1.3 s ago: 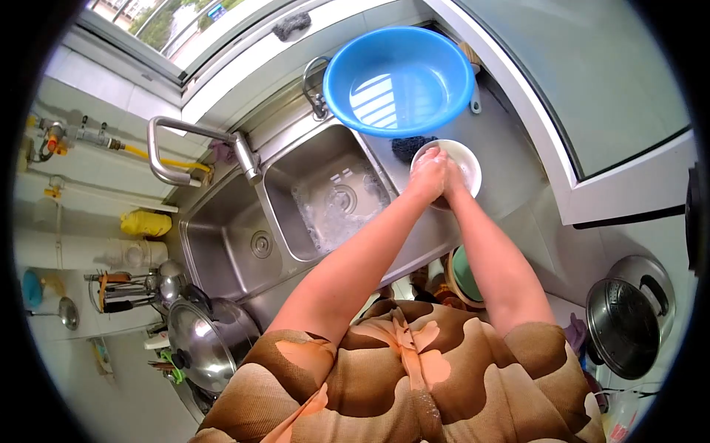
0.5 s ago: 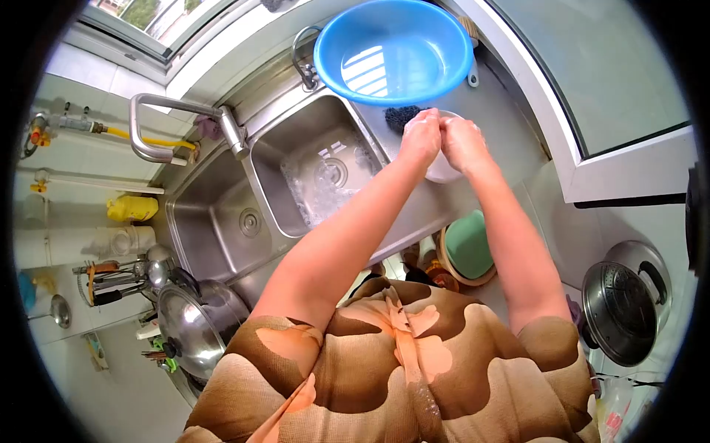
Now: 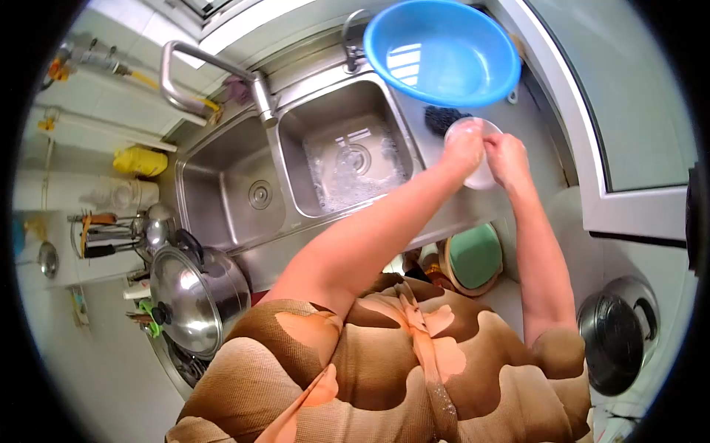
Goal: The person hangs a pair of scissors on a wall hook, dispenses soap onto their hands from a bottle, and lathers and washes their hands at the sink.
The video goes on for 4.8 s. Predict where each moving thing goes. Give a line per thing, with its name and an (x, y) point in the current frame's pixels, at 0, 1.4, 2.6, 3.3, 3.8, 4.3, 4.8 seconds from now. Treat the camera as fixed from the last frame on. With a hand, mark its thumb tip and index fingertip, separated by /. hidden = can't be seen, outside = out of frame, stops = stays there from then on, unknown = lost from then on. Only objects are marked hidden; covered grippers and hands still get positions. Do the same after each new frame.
left hand: (480, 121)/(481, 137) (332, 156)/(332, 155) (312, 144)/(327, 140) (323, 143)/(340, 146) (349, 124)/(358, 129) (318, 136)/(336, 132) (314, 135)/(331, 138)
right hand: (488, 133)/(487, 134) (340, 128)/(339, 135) (359, 124)/(356, 127) (350, 127)/(348, 130) (341, 146)/(345, 146) (324, 124)/(321, 134) (318, 133)/(320, 137)

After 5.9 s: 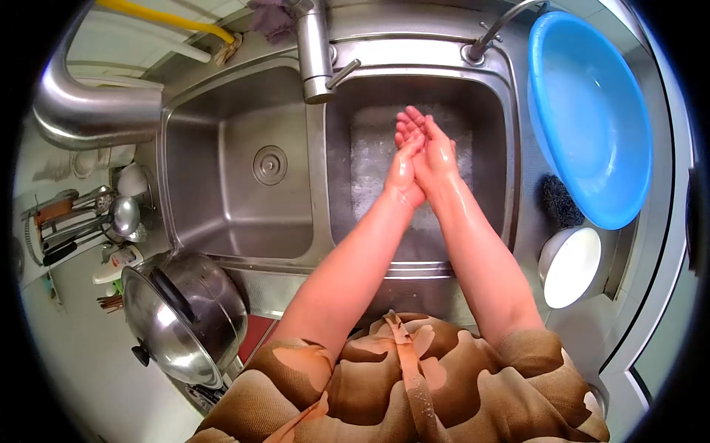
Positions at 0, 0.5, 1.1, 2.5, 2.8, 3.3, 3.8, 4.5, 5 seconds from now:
left hand: (422, 133)/(433, 129) (378, 133)/(405, 135) (405, 127)/(424, 121) (388, 120)/(408, 123) (383, 137)/(412, 140) (357, 127)/(380, 125) (425, 132)/(435, 142) (401, 145)/(414, 152) (399, 115)/(424, 123)
right hand: (429, 116)/(412, 112) (413, 134)/(404, 138) (417, 119)/(407, 125) (397, 127)/(394, 121) (451, 118)/(451, 121) (449, 116)/(447, 120) (398, 97)/(396, 107) (446, 118)/(448, 118) (403, 119)/(407, 124)

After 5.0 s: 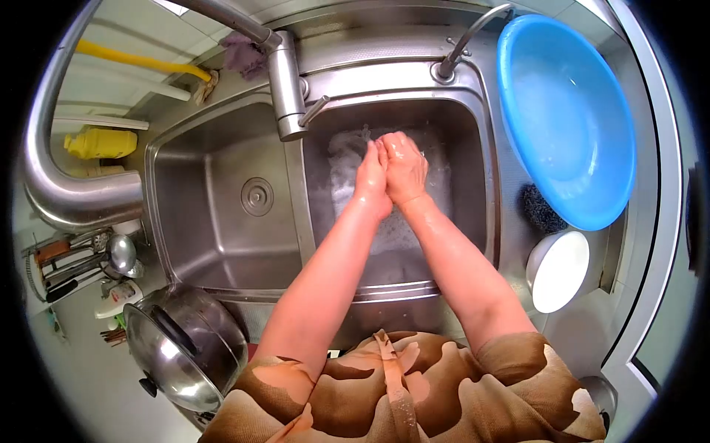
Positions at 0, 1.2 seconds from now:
left hand: (374, 142)/(400, 147) (358, 153)/(382, 154)
right hand: (378, 146)/(382, 150) (411, 142)/(402, 144)

